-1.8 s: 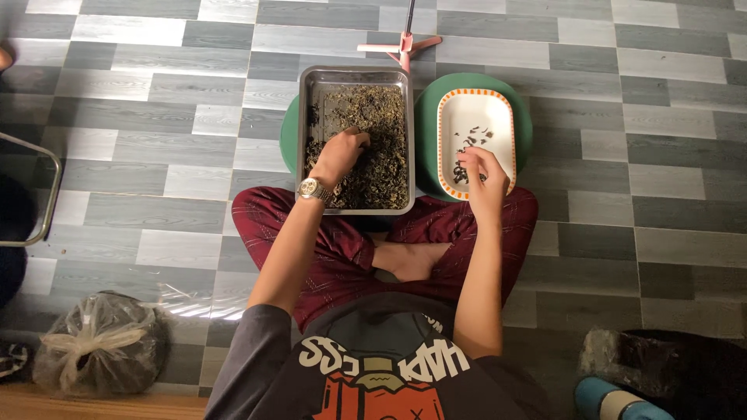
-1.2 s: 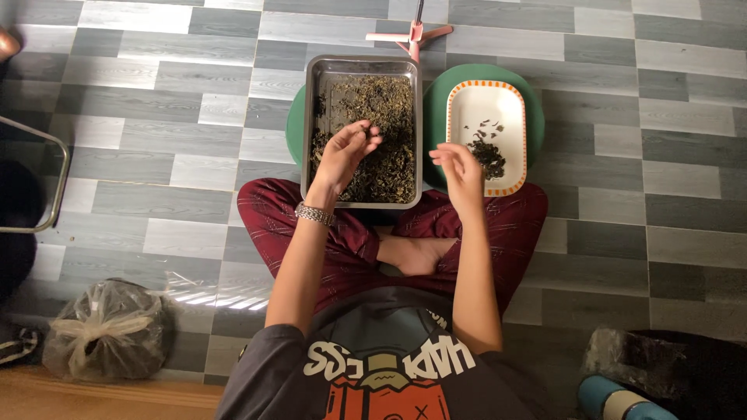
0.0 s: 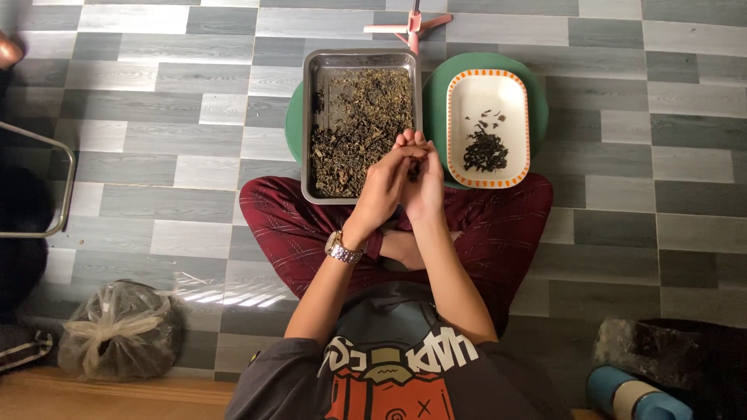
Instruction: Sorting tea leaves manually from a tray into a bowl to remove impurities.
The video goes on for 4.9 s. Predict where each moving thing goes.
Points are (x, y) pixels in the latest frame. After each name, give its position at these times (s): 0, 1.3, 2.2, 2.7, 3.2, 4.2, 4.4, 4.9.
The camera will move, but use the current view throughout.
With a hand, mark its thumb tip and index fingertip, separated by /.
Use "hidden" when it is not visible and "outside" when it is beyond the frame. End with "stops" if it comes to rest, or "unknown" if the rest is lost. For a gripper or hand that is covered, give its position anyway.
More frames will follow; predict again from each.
left hand: (407, 162)/(420, 150) (348, 152)/(360, 134) (354, 150)/(362, 142) (351, 135)/(346, 131) (357, 121)/(344, 135) (364, 124)/(361, 116) (368, 127)/(361, 120) (429, 169)/(422, 149)
right hand: (431, 142)/(415, 135) (532, 112)/(520, 118) (520, 108)/(503, 114) (492, 120)/(482, 124) (498, 123)/(487, 126) (505, 126)/(492, 130) (496, 128)/(485, 130) (462, 133)/(422, 133)

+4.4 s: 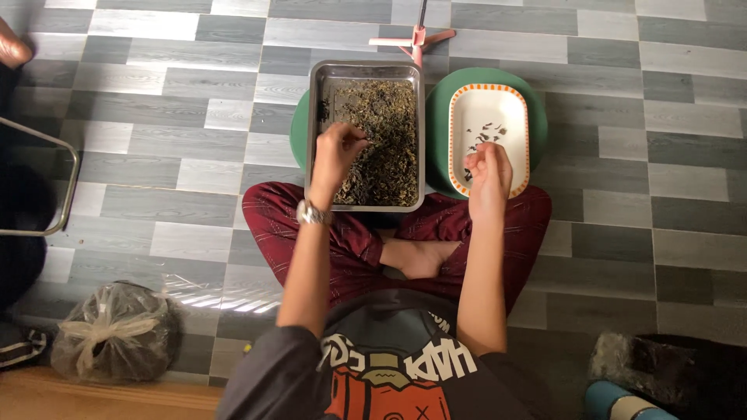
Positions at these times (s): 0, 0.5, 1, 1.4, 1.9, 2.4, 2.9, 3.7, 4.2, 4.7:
left hand: (366, 143)/(360, 135) (425, 186)/(419, 166) (434, 193)/(433, 179) (451, 204)/(449, 187) (356, 165)/(354, 161) (311, 173)/(313, 170) (315, 172)/(318, 170) (329, 180)/(324, 168) (324, 174)/(322, 164) (325, 159)/(342, 149)
right hand: (490, 147)/(479, 149) (458, 151)/(419, 150) (453, 158)/(436, 154) (495, 148)/(489, 163) (462, 135)/(462, 133) (320, 150)/(331, 147) (349, 132)/(348, 124) (328, 164)/(318, 141) (329, 159)/(321, 139) (337, 167)/(329, 146)

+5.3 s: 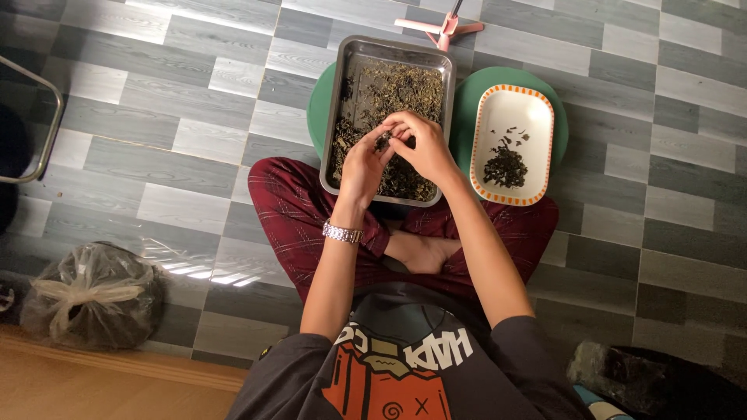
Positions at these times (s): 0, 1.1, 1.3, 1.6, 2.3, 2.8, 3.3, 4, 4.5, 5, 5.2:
small handful of dried tea leaves: (383, 141) (387, 145) (387, 146) (387, 146) (379, 151) (377, 154) (378, 147) (396, 153) stops
left hand: (368, 138)/(386, 124) (377, 139)/(394, 130) (378, 139)/(394, 130) (378, 139)/(392, 131) (393, 146)/(395, 136) (368, 139)/(382, 136) (360, 135)/(386, 120) (380, 142)/(405, 125) stops
right hand: (391, 141)/(387, 121) (400, 134)/(399, 120) (401, 133)/(400, 121) (402, 133)/(403, 120) (398, 137)/(398, 127) (405, 128)/(406, 120) (391, 155)/(395, 142) (409, 158)/(415, 155) stops

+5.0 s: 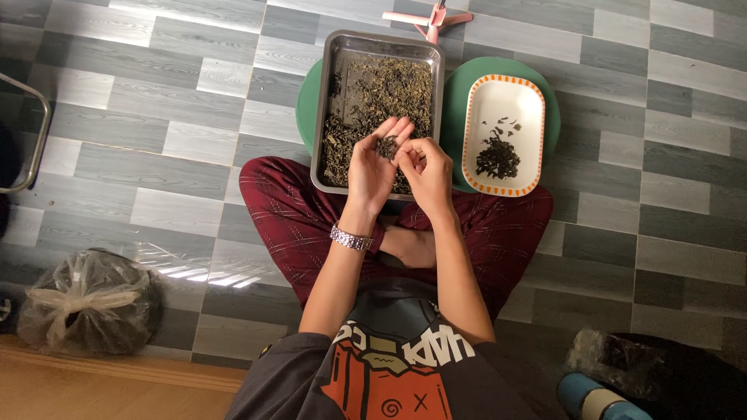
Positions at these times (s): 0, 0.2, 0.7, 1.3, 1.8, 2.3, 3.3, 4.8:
right hand: (401, 152)/(405, 151) (402, 150)/(406, 149) (393, 155)/(401, 153) (394, 156)/(399, 154) (400, 153)/(403, 148) (395, 156)/(399, 149) (391, 160)/(396, 154) (393, 165)/(400, 158)

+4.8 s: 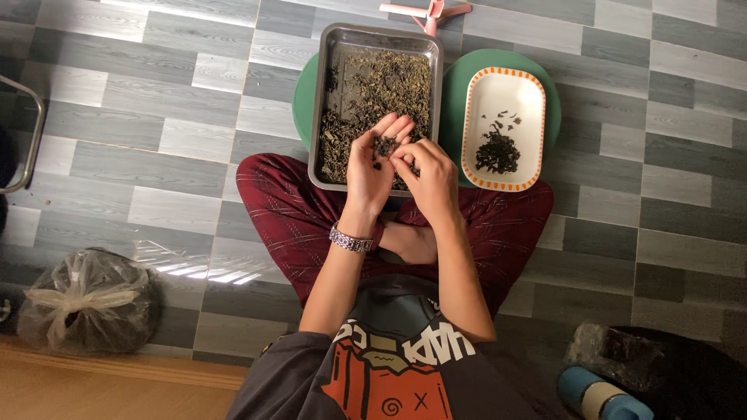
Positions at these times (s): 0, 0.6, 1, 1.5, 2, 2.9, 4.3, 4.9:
left hand: (368, 133)/(394, 114) (367, 133)/(392, 114) (368, 134)/(393, 115) (366, 132)/(389, 113) (366, 135)/(389, 120) (432, 156)/(424, 160) (369, 145)/(357, 134) (364, 154)/(349, 126)
right hand: (392, 161)/(399, 153) (394, 157)/(401, 154) (394, 157)/(401, 154) (393, 155)/(404, 152) (392, 159)/(401, 157) (423, 143)/(396, 143) (528, 104)/(510, 131) (401, 123)/(401, 114)

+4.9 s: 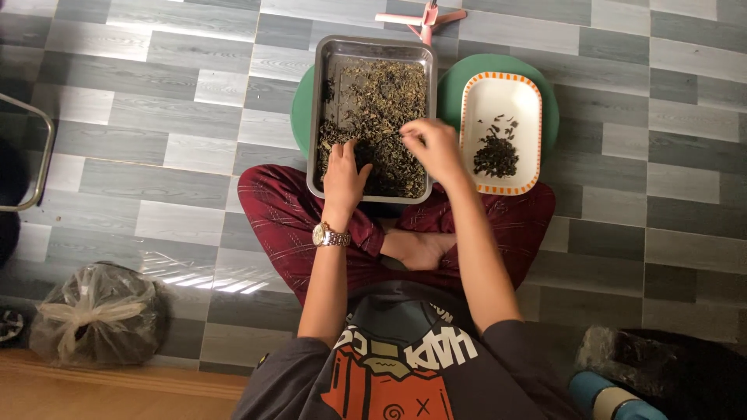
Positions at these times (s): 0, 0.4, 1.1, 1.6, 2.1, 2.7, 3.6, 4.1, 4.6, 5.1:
left hand: (369, 167)/(353, 140) (369, 169)/(355, 141) (379, 158)/(373, 139) (386, 150)/(382, 144) (380, 150)/(377, 146) (376, 149)/(375, 137) (406, 162)/(408, 150) (441, 176)/(437, 143) (362, 133)/(341, 114) (347, 135)/(334, 121)
right hand: (404, 136)/(404, 127) (380, 149)/(381, 135) (385, 145)/(383, 137) (392, 149)/(390, 141) (391, 146)/(386, 143) (392, 148)/(384, 144) (416, 142)/(400, 143) (485, 132)/(479, 144) (520, 131)/(497, 130) (500, 139)/(485, 140)

